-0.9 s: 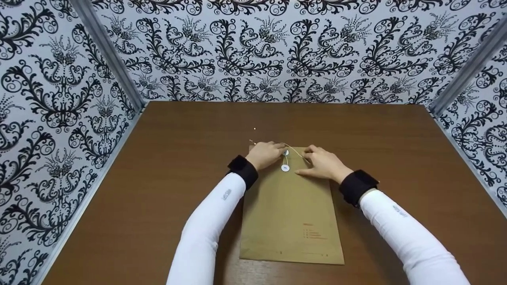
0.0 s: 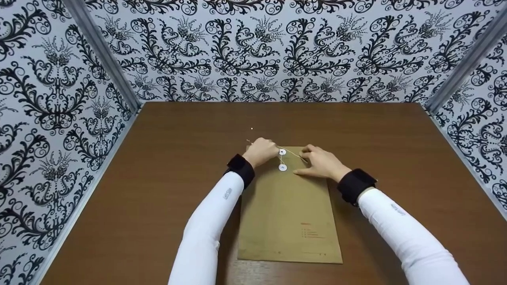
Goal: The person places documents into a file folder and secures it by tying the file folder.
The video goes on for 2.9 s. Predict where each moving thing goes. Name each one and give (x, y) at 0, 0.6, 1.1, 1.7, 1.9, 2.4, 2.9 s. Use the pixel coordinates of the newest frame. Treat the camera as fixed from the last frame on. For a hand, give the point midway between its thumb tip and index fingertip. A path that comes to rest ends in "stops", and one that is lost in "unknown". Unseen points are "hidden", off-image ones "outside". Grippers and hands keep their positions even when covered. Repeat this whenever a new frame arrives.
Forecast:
thin white folder tie string: (280, 149) (268, 157) (263, 170) (268, 186) (270, 190) (281, 194) (284, 195)
left hand: (274, 155) (265, 160) (256, 172) (262, 193) (265, 198) (275, 208) (281, 208)

